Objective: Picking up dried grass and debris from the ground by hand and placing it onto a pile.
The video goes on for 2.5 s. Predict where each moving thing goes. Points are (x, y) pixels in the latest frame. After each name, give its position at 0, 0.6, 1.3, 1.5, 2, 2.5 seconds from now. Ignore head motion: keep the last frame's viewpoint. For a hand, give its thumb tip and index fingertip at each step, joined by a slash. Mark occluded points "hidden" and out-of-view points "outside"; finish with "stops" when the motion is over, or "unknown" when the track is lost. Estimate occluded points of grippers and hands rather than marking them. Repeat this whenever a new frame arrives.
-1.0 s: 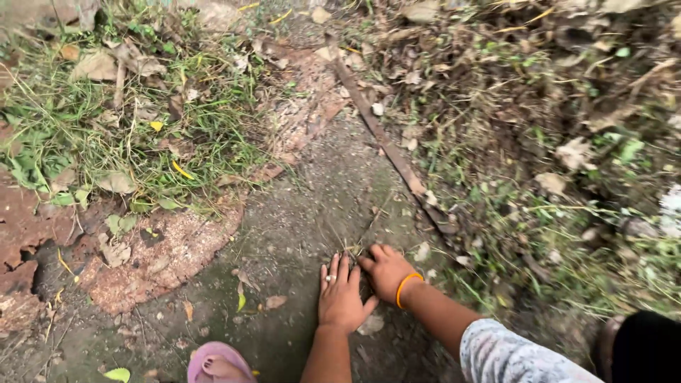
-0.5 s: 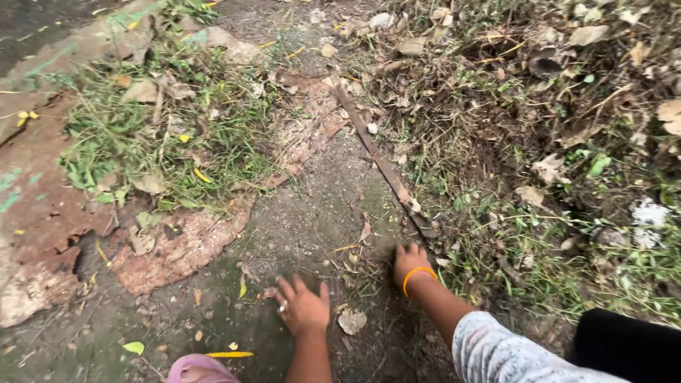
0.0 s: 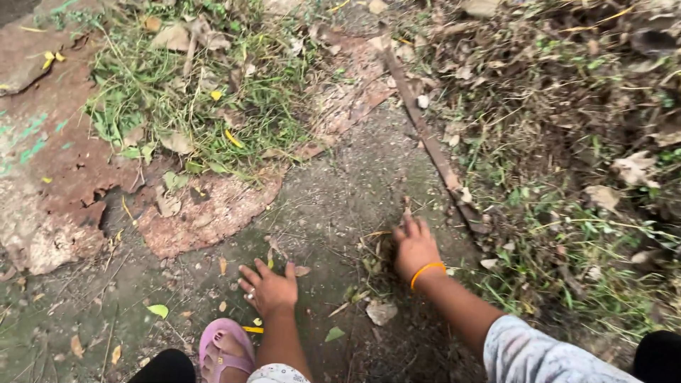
long narrow yellow leaf: (251, 330) (251, 330) (297, 257) (296, 260) (336, 246) (351, 245)
bunch of dried grass and debris: (377, 262) (362, 261) (355, 264) (365, 263) stops
left hand: (293, 262)/(256, 256) (348, 282)/(322, 258) (335, 272)/(309, 255) (252, 283)/(211, 292) (323, 254)/(297, 235) (361, 253)/(335, 220)
right hand: (405, 249)/(396, 228) (378, 251)/(376, 236) (363, 228)/(358, 207) (379, 222)/(390, 198) (367, 221)/(360, 201) (360, 232)/(352, 209)

